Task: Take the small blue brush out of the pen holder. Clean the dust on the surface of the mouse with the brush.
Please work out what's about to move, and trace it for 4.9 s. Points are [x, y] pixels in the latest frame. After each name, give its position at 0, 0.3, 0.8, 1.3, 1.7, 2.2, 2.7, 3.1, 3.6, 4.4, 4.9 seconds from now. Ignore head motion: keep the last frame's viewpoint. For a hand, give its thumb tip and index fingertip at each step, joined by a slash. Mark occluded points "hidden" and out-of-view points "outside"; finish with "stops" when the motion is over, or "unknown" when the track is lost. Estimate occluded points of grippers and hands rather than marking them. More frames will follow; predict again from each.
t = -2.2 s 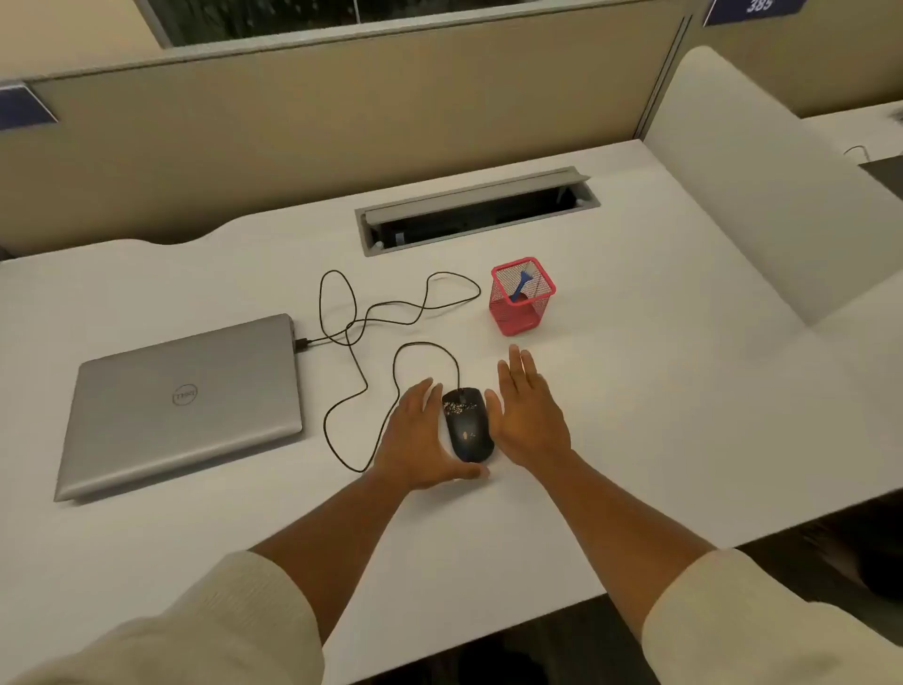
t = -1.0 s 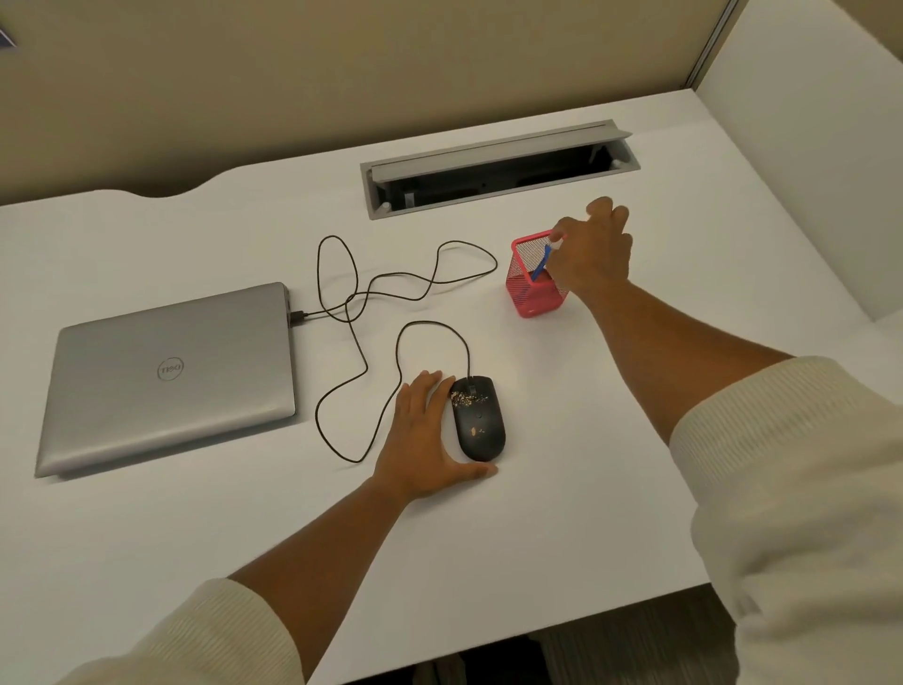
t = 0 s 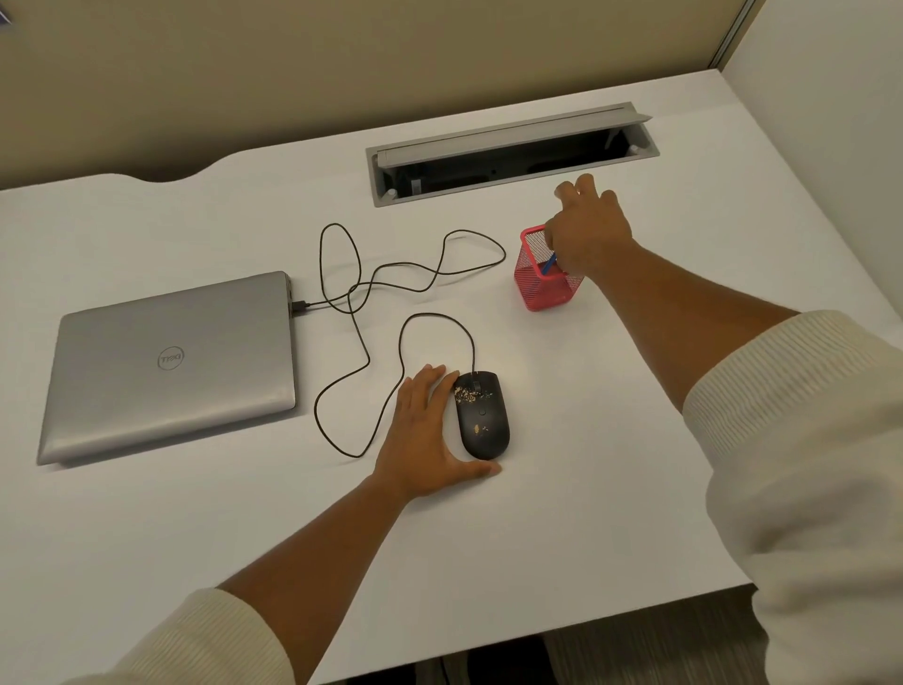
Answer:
small blue brush: [550, 263] [554, 261] [557, 257] [563, 254] [563, 255] [566, 251] [564, 232] [578, 196] [569, 255] [548, 337] [547, 445]
black wired mouse: [481, 414] [481, 414] [481, 414] [481, 414] [481, 414] [481, 414] [484, 413] [492, 418] [502, 441] [501, 506] [472, 595]
left hand: [500, 463]/[453, 371] [501, 463]/[454, 371] [501, 464]/[454, 371] [499, 462]/[453, 371] [499, 461]/[453, 371] [502, 464]/[452, 370] [503, 462]/[458, 373] [515, 469]/[468, 375] [528, 495]/[478, 389] [519, 569]/[475, 439] [488, 666]/[453, 508]
right hand: [564, 268]/[565, 235] [572, 267]/[565, 236] [577, 262]/[568, 235] [582, 262]/[572, 218] [578, 261]/[569, 219] [574, 250]/[568, 236] [571, 226]/[574, 215] [577, 175]/[587, 160] [551, 225]/[563, 215] [548, 348]/[533, 343] [540, 451]/[535, 444]

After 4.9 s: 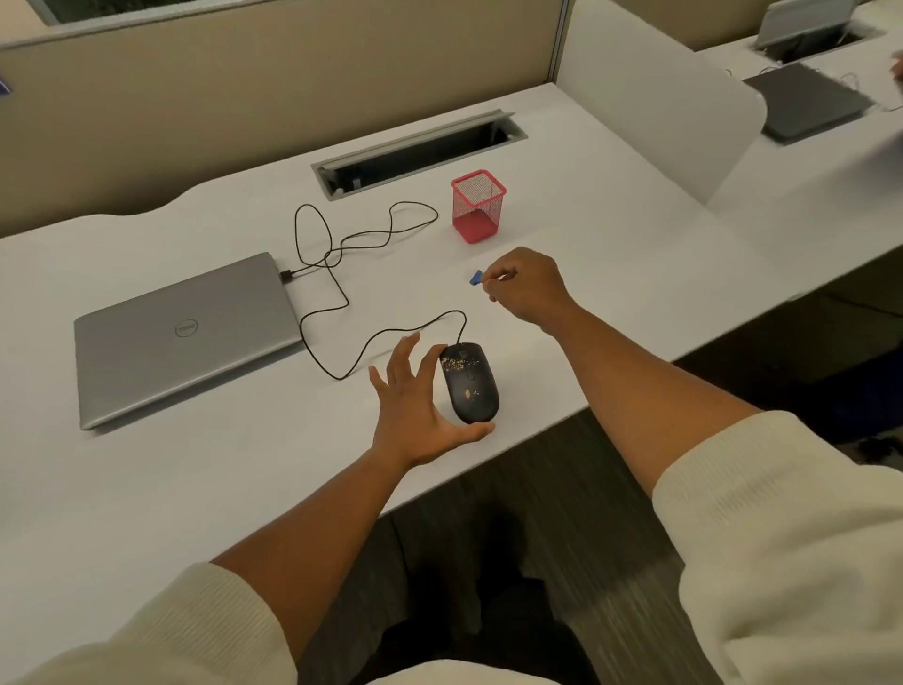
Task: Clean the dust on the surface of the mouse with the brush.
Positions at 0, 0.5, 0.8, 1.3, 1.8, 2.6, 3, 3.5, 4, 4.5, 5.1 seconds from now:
small blue brush: [494, 277] [490, 297] [496, 343] [538, 477] [554, 484] [558, 472] [562, 453] [555, 467] [552, 452] [551, 435] [548, 433]
black wired mouse: [470, 383] [487, 428] [500, 456] [516, 491] [519, 494] [522, 501] stops
left hand: [492, 422]/[444, 344] [515, 470]/[456, 385] [533, 498]/[465, 412] [553, 533]/[476, 451] [559, 537]/[481, 456] [561, 546]/[483, 462] [563, 542]/[485, 462] [568, 545]/[489, 464] stops
right hand: [490, 281]/[487, 283] [489, 301]/[486, 295] [491, 341]/[499, 316] [536, 485]/[535, 459] [553, 489]/[551, 464] [555, 475]/[556, 446] [561, 456]/[564, 431] [553, 469]/[558, 447] [549, 452]/[560, 432] [547, 434]/[561, 419] [544, 433]/[557, 415]

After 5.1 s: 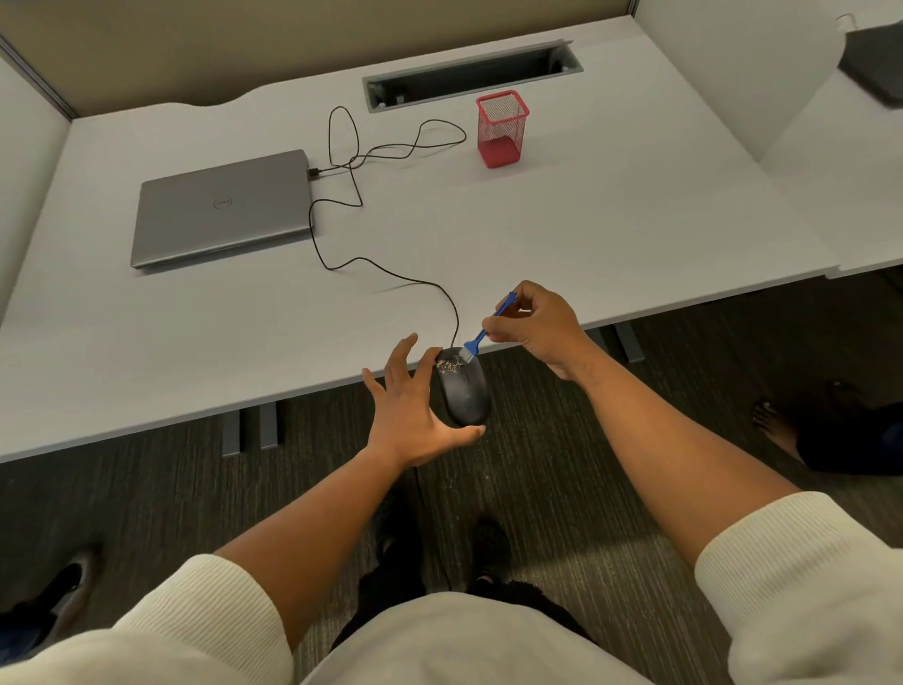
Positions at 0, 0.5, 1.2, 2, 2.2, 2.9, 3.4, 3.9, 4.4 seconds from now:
small blue brush: [487, 328] [462, 341] [469, 328] [469, 332] [483, 321] [480, 338] [484, 360] [493, 355] [502, 354]
black wired mouse: [461, 387] [459, 389] [459, 389] [461, 383] [461, 383] [462, 398] [471, 412] [471, 420] [472, 426]
left hand: [483, 426]/[440, 349] [477, 429]/[436, 351] [477, 428]/[436, 351] [480, 421]/[440, 345] [480, 422]/[441, 345] [478, 438]/[443, 358] [484, 455]/[452, 371] [486, 461]/[454, 377] [482, 469]/[457, 383]
right hand: [483, 326]/[499, 313] [456, 342]/[469, 327] [464, 325]/[480, 314] [467, 327]/[483, 319] [481, 316]/[495, 309] [475, 333]/[491, 322] [479, 359]/[494, 346] [489, 356]/[504, 341] [500, 354]/[512, 345]

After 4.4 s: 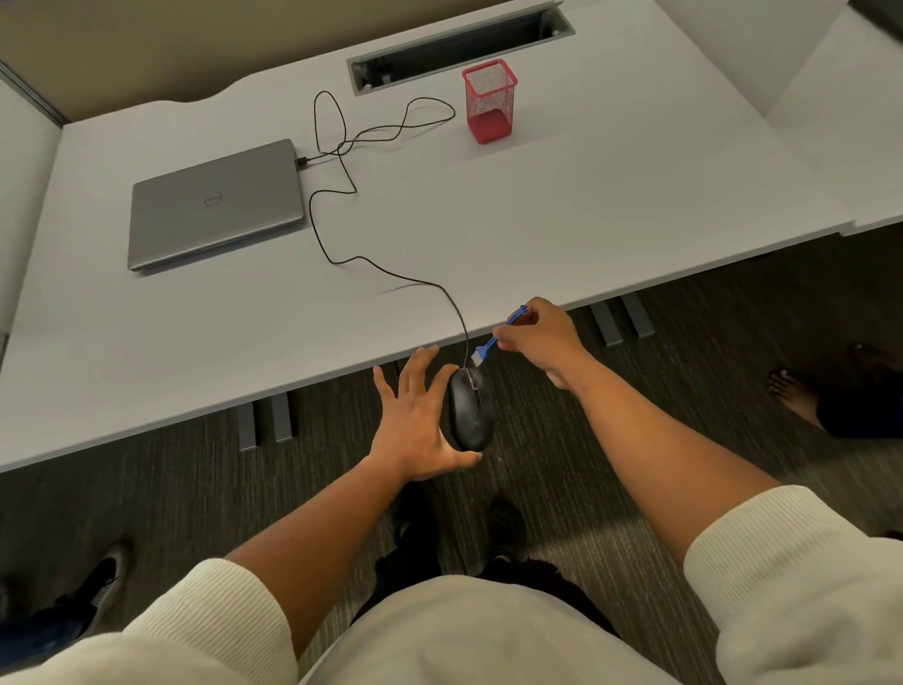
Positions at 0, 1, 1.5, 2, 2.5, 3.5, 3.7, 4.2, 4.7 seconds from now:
small blue brush: [498, 335] [488, 350] [485, 359] [468, 374] [483, 368] [491, 369] [484, 373] [492, 364] [487, 383]
black wired mouse: [471, 410] [470, 415] [463, 419] [456, 428] [457, 436] [457, 444] [458, 447] stops
left hand: [484, 452]/[455, 366] [483, 456]/[456, 370] [477, 461]/[450, 377] [472, 468]/[439, 385] [471, 479]/[440, 394] [468, 491]/[444, 401] [467, 494]/[446, 401] stops
right hand: [497, 335]/[509, 325] [486, 347]/[500, 337] [480, 356]/[493, 343] [465, 375]/[476, 359] [481, 368]/[492, 353] [490, 370]/[501, 357] [484, 372]/[493, 358] [493, 365]/[503, 353] [488, 382]/[495, 369]

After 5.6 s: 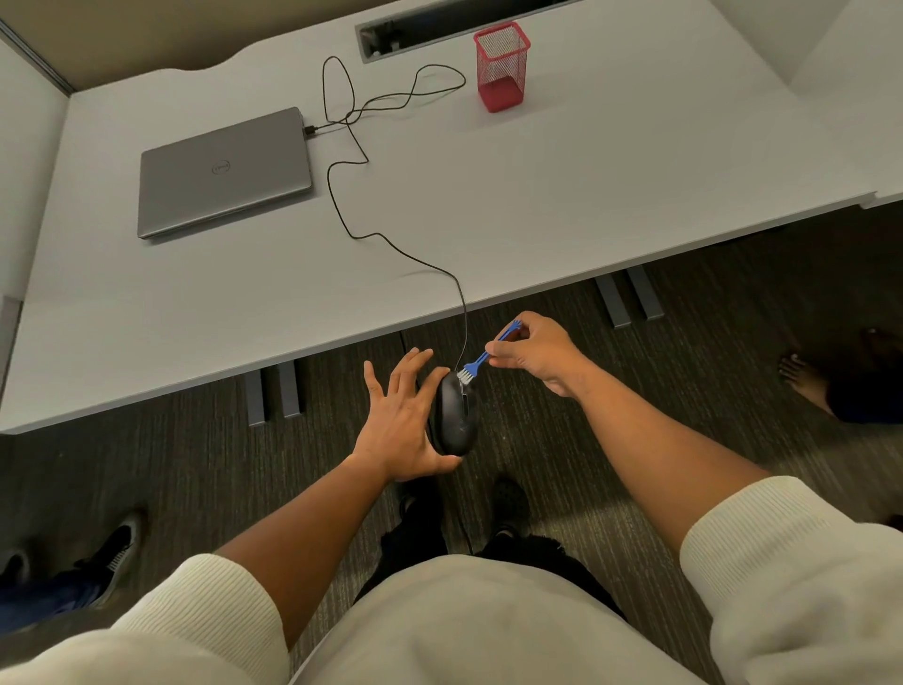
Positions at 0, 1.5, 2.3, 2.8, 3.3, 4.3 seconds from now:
small blue brush: [488, 352] [479, 357] [482, 330] [496, 328] [498, 341] [503, 344]
black wired mouse: [454, 414] [461, 403] [463, 397] [462, 398] [460, 400] [456, 406]
left hand: [466, 456]/[443, 370] [476, 445]/[446, 364] [478, 439]/[449, 357] [475, 439]/[445, 358] [476, 442]/[443, 359] [470, 448]/[441, 363]
right hand: [489, 352]/[500, 338] [471, 354]/[479, 337] [476, 329]/[486, 316] [492, 327]/[501, 313] [496, 343]/[504, 325] [501, 343]/[512, 327]

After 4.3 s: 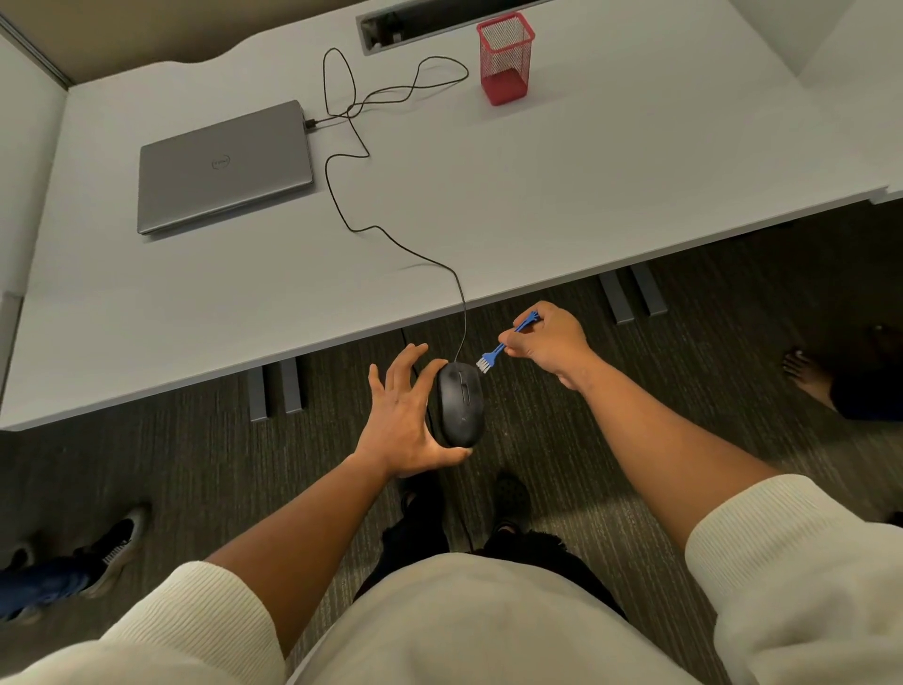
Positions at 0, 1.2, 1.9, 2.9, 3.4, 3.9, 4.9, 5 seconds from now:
small blue brush: [506, 342] [500, 351] [521, 356] [468, 370] [480, 338] [481, 337] [498, 334] [493, 339]
black wired mouse: [459, 404] [466, 386] [467, 395] stops
left hand: [472, 447]/[443, 361] [482, 427]/[446, 347] [483, 438]/[447, 356] stops
right hand: [504, 341]/[515, 325] [495, 354]/[499, 335] [514, 359]/[521, 346] [468, 377]/[477, 362] [474, 346]/[484, 334] [475, 342]/[487, 332] [492, 340]/[504, 330] [490, 345]/[501, 332]

